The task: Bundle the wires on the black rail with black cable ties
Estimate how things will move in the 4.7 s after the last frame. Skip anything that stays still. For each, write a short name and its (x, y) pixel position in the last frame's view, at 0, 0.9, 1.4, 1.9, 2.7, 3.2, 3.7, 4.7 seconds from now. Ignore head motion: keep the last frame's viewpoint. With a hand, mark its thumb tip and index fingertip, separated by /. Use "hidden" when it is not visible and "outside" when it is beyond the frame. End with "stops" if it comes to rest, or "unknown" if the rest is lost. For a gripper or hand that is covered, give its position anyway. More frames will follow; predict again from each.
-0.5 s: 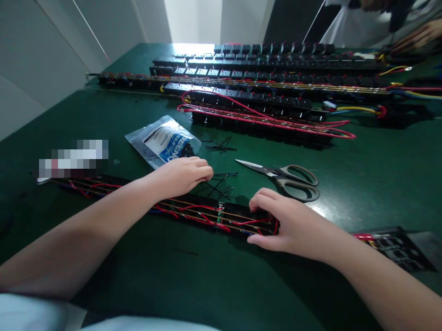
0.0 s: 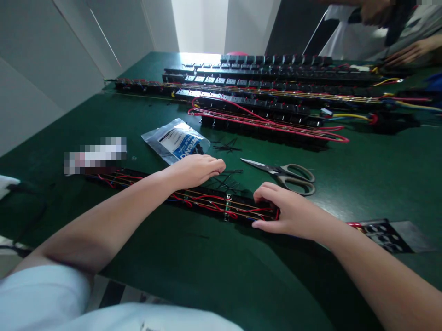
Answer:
long black rail with wires: (220, 206) (219, 207) (219, 205) (220, 204) (203, 194) (196, 192) (187, 192) (191, 200)
smartphone with lit screen: (95, 156) (95, 156) hidden hidden (122, 137) stops
left hand: (218, 171)/(218, 172) (179, 149)/(180, 145) unknown
right hand: (253, 223)/(255, 206) (251, 222)/(255, 204) (252, 223)/(255, 205) (251, 223)/(255, 204) (226, 215)/(233, 201) (241, 220)/(237, 197) (235, 225)/(231, 200) (227, 220)/(226, 199)

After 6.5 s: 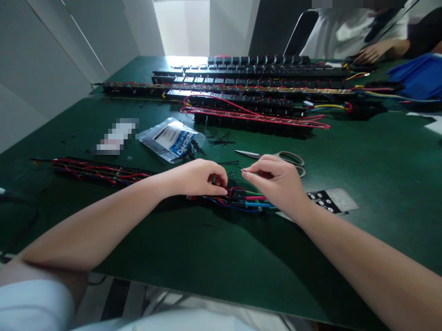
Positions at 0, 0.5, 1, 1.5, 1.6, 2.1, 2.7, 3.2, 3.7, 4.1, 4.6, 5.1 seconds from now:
black cable tie: (236, 176) (235, 175) (235, 175) (238, 174) (238, 174) (238, 182) (241, 189) (238, 191) (236, 196) (235, 198) (232, 198) (228, 201)
left hand: (227, 192)/(225, 188) (231, 181)/(222, 180) (230, 178)/(229, 180) (230, 182)/(230, 183) (229, 181)/(231, 183) (231, 186)/(232, 186) (235, 192)/(231, 192) (234, 191)/(231, 191) (231, 189)/(230, 191) (232, 189)/(231, 191) (223, 184)/(233, 192) (224, 183)/(231, 192)
right hand: (244, 171)/(244, 176) (238, 172)/(241, 174) (238, 174)/(240, 173) (242, 167)/(246, 168) (242, 168)/(248, 170) (243, 179)/(244, 179) (250, 179)/(253, 182) (248, 189)/(249, 191) (242, 203)/(248, 208) (240, 202)/(245, 208) (235, 205)/(245, 211) (232, 208)/(240, 214)

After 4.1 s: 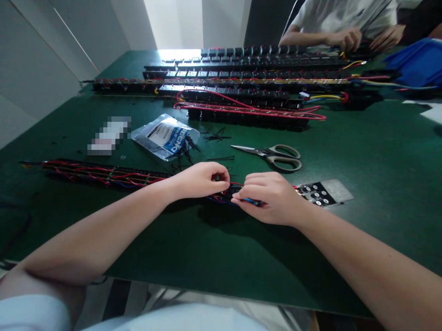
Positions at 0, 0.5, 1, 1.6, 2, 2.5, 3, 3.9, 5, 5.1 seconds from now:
black cable tie: (231, 193) (228, 193) (224, 196) (226, 191) (226, 188) (226, 186) (229, 181) stops
left hand: (228, 184)/(227, 186) (218, 179)/(228, 187) (219, 178)/(226, 188) (221, 179)/(227, 190) (218, 178)/(228, 188) (226, 179)/(231, 176) (227, 182)/(229, 181) stops
right hand: (235, 196)/(241, 202) (231, 200)/(241, 206) (227, 203)/(236, 208) (230, 198)/(233, 200) (231, 197)/(234, 200) (232, 191)/(230, 192) (233, 184)/(235, 183) stops

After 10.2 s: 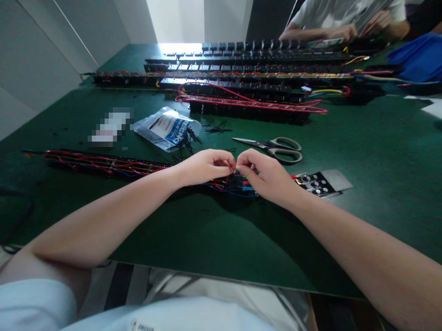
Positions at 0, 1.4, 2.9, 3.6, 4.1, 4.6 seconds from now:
left hand: (230, 172)/(233, 174) (232, 169)/(230, 169) stops
right hand: (240, 166)/(239, 169) (236, 169)/(237, 173) (237, 173)/(234, 175) (235, 174)/(231, 177) stops

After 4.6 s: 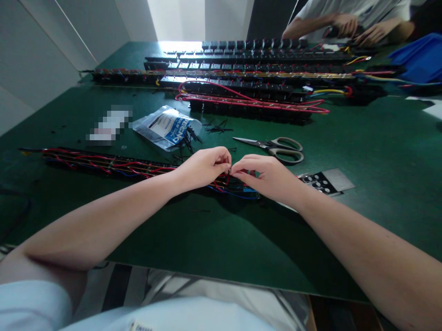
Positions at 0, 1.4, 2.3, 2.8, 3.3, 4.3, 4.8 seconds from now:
black cable tie: hidden (195, 157) (201, 157) (210, 154) (213, 137) (238, 166) (246, 160)
left hand: (228, 165)/(228, 167) (188, 154)/(186, 155) (196, 155)/(191, 157) (201, 150)/(199, 154) (207, 141)/(206, 140) (237, 172)/(229, 169) (236, 176)/(230, 173)
right hand: (235, 173)/(229, 177) (235, 175)/(229, 175) (235, 176)/(229, 175) (235, 176)/(229, 176) (235, 176)/(229, 175) (241, 165)/(238, 164) (255, 148)/(258, 147)

